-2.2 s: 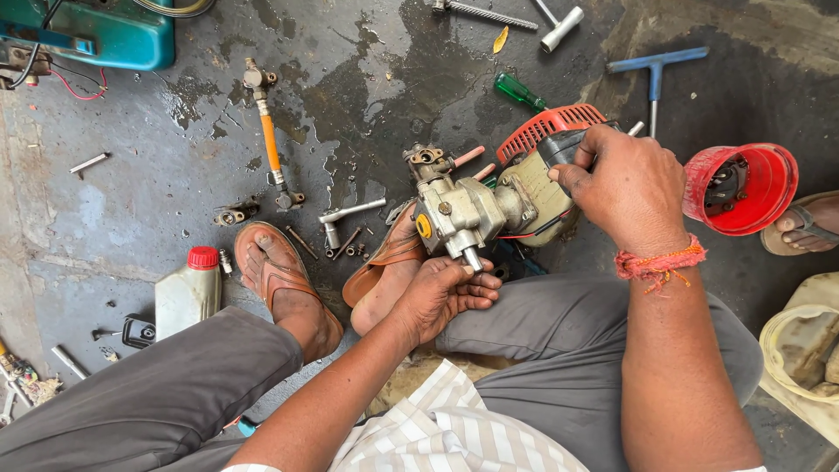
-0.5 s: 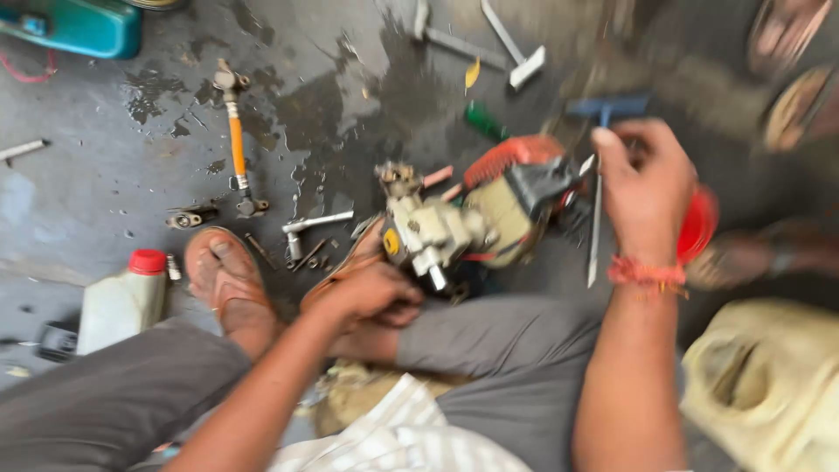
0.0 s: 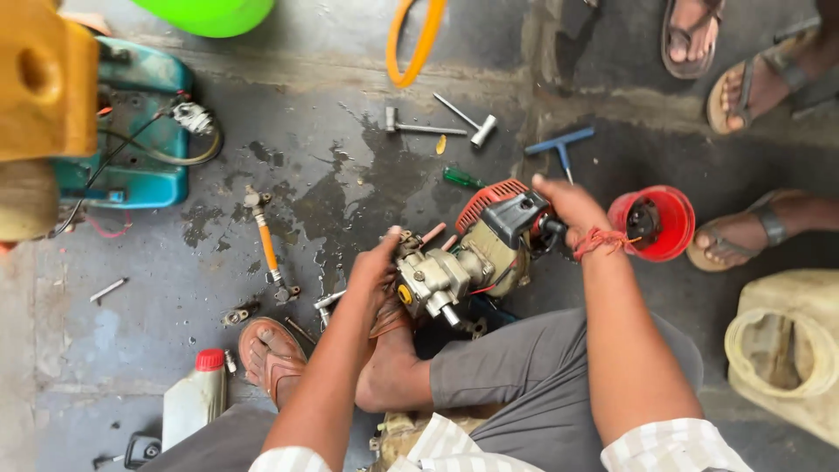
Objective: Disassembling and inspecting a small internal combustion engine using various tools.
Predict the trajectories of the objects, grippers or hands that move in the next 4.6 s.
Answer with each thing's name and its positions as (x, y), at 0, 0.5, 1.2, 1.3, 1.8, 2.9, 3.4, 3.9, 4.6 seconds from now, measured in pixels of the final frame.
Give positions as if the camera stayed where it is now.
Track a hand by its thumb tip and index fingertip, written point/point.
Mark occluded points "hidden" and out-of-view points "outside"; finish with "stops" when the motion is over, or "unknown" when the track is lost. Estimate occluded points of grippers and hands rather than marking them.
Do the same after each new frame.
small engine with red cover and pump: (478, 256) (475, 248) (456, 188) (459, 179) (451, 185) (459, 199) (470, 183) stops
teal-blue T-handle socket wrench: (513, 277) (513, 277) (513, 277) (513, 277) (528, 244) (659, 223) (465, 179) (400, 130) (445, 88)
dark manifold pipe with brass fitting: (408, 243) (392, 226) (387, 154) (392, 141) (392, 144) (403, 148) (412, 134) (412, 131) (411, 139)
left hand: (395, 229)/(403, 249) (395, 221)/(396, 223) (419, 175)/(374, 149) (421, 174)/(376, 145) (413, 173)/(356, 123) (414, 165)/(388, 122) (433, 163)/(421, 142) (432, 155)/(419, 144) (431, 161)/(418, 152)
right hand: (543, 174)/(538, 181) (548, 150)/(530, 180) (534, 149)/(515, 153) (534, 153)/(536, 149) (498, 276)/(498, 263) (713, 210)/(729, 199) (560, 106)/(558, 70) (463, 43)/outside (460, 2)/outside

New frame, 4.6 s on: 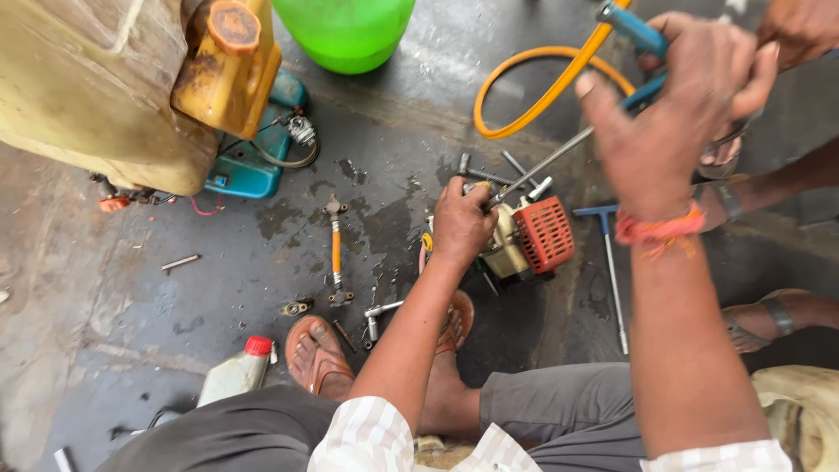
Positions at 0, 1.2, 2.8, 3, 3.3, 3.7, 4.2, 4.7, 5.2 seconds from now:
small engine with red cover and pump: (516, 240) (513, 227) (516, 250) (533, 245) (523, 246) (509, 246) (515, 239) (504, 245) (582, 254)
teal-blue T-handle socket wrench: (596, 127) (551, 166) (523, 171) (518, 240) (514, 199) (409, 232) (456, 221) (459, 211) (539, 212)
dark manifold pipe with brass fitting: (477, 190) (459, 212) (459, 214) (472, 219) (465, 215) (453, 214) (461, 208) hidden hidden
left hand: (494, 210)/(484, 201) (479, 230)/(469, 223) (477, 238)/(469, 222) (489, 244)/(478, 232) (483, 239)/(474, 227) (473, 234)/(466, 216) (480, 234)/(471, 218) (486, 225)/(481, 210) (493, 217)/(491, 203)
right hand: (596, 81)/(647, 45) (493, 175)/(547, 147) (667, 72)/(625, 139) (636, 73)/(617, 176) (573, 52)/(553, 98) (436, 166)/(403, 161) (419, 194)/(420, 188) (472, 190)/(463, 175) (506, 217)/(497, 157)

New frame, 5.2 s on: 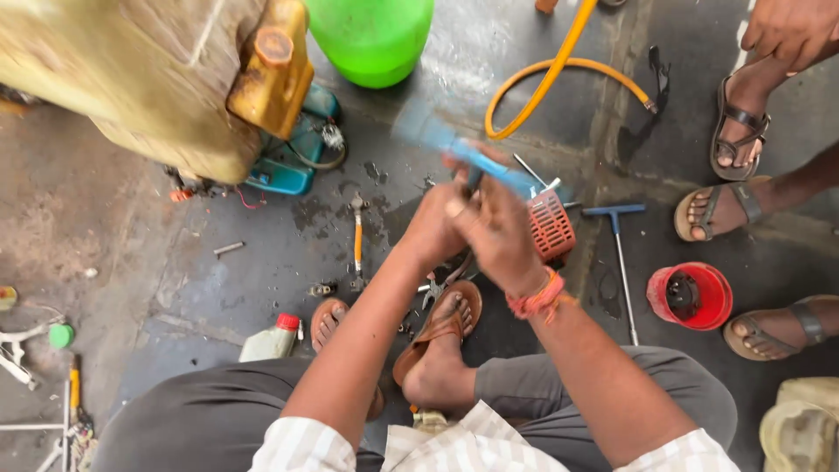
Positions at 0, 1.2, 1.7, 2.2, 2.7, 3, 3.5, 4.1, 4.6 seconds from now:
teal-blue T-handle socket wrench: (475, 173) (486, 182) (488, 198) (493, 184) (476, 166) (486, 171) (444, 166) (443, 175) (451, 192)
left hand: (482, 209)/(482, 198) (495, 219)/(492, 199) (487, 224)/(481, 217) (482, 222)/(483, 202) (479, 214)/(476, 201) (474, 212)/(472, 180) (471, 210)/(464, 210) (464, 214)/(459, 208) (463, 216)/(459, 205)
right hand: (470, 191)/(468, 146) (480, 197)/(485, 163) (507, 133)/(474, 143) (516, 179)/(497, 152) (449, 192)/(477, 131) (489, 123)/(456, 140) (452, 180)/(454, 112) (498, 134)/(452, 134) (505, 146)/(461, 143)

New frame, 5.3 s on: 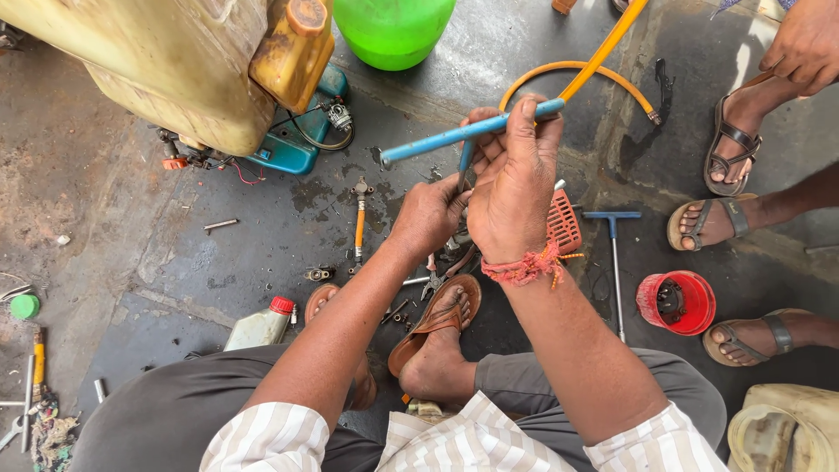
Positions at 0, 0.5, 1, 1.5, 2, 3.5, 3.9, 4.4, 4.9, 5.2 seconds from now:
small engine with red cover and pump: (551, 226) (546, 225) (505, 239) (551, 213) stops
teal-blue T-handle socket wrench: (467, 155) (465, 153) (423, 191) (461, 162) (474, 153) (477, 137) (480, 166) (485, 153) (481, 152) (479, 137)
left hand: (473, 194)/(471, 186) (471, 245)/(433, 185) (472, 229)/(449, 187) (486, 195)/(481, 160) (474, 159)/(473, 171) (468, 187)/(470, 180) (473, 202)/(476, 176) (472, 203)/(469, 185) (473, 200)/(472, 189) (474, 187)/(468, 183)
right hand: (531, 106)/(522, 102) (527, 101)/(526, 102) (407, 173)/(391, 145) (442, 128)/(424, 136) (506, 93)/(473, 83) (465, 152)/(483, 106) (507, 110)/(466, 110) (503, 93)/(450, 114) (492, 98)/(455, 131) (502, 137)/(486, 112)

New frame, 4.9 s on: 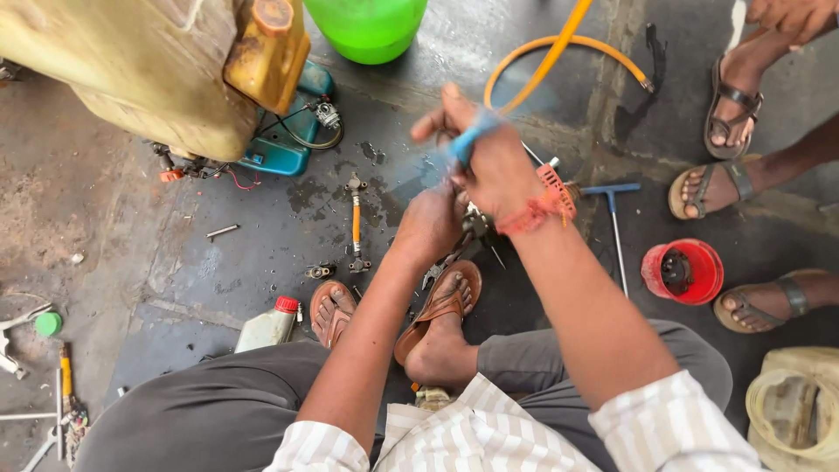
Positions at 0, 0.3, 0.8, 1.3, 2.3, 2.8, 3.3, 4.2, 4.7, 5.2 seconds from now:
small engine with red cover and pump: (544, 199) (544, 199) (544, 199) (544, 199) (479, 217) (511, 219) (520, 220) (520, 220) (526, 220) (530, 216)
teal-blue T-handle socket wrench: (458, 155) (451, 142) (440, 133) (443, 149) (469, 152) (611, 202) (520, 313) stops
dark manifold pipe with brass fitting: hidden hidden hidden hidden (467, 193) (470, 196) (455, 199) (421, 185) stops
left hand: (459, 202)/(457, 191) (459, 189)/(453, 185) (458, 203)/(455, 194) (460, 202)/(453, 195) (464, 217)/(448, 206) (458, 221)/(451, 209) (459, 203)/(457, 189) (324, 250)/(302, 248) (454, 244)/(446, 221) (451, 237)/(447, 225)
right hand: (459, 102)/(430, 137) (466, 141)/(452, 117) (449, 143)/(443, 110) (459, 140)/(445, 114) (484, 103)/(455, 125) (609, 180)/(573, 190) (480, 307)/(482, 300) (470, 291)/(471, 281) (472, 285)/(472, 276) (469, 293)/(475, 247)

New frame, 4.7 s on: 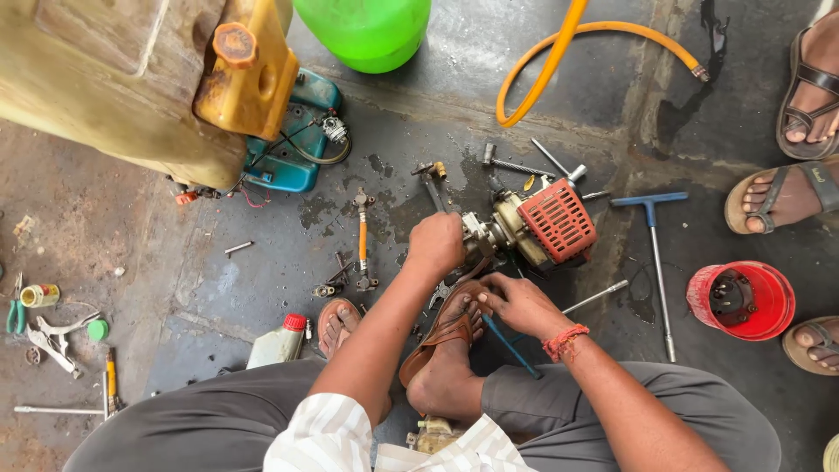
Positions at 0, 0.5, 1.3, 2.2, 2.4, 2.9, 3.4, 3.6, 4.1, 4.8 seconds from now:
small engine with red cover and pump: (527, 229) (534, 224) (521, 224) (521, 209) (521, 215) (523, 234) (530, 228) (528, 238) (524, 260) (511, 291)
teal-blue T-handle socket wrench: (544, 325) (544, 325) (544, 325) (544, 325) (544, 325) (544, 325) (544, 325) (544, 325) (547, 313) (688, 285)
left hand: (464, 249)/(456, 224) (461, 241)/(457, 228) (350, 257)/(338, 253) (475, 260)/(440, 220) (476, 250)/(443, 220) (502, 240)/(457, 193) (531, 239)/(498, 182) (538, 246)/(496, 188) (535, 246)/(488, 195) (539, 242)/(537, 204)
right hand: (480, 294)/(485, 283) (483, 300)/(489, 251) (479, 297)/(486, 259) (535, 241)/(585, 190) (540, 240)/(583, 202) (546, 226)/(559, 219) (552, 221)/(540, 224) (559, 217)/(554, 220) (503, 345)/(515, 326) (770, 283)/(787, 266)

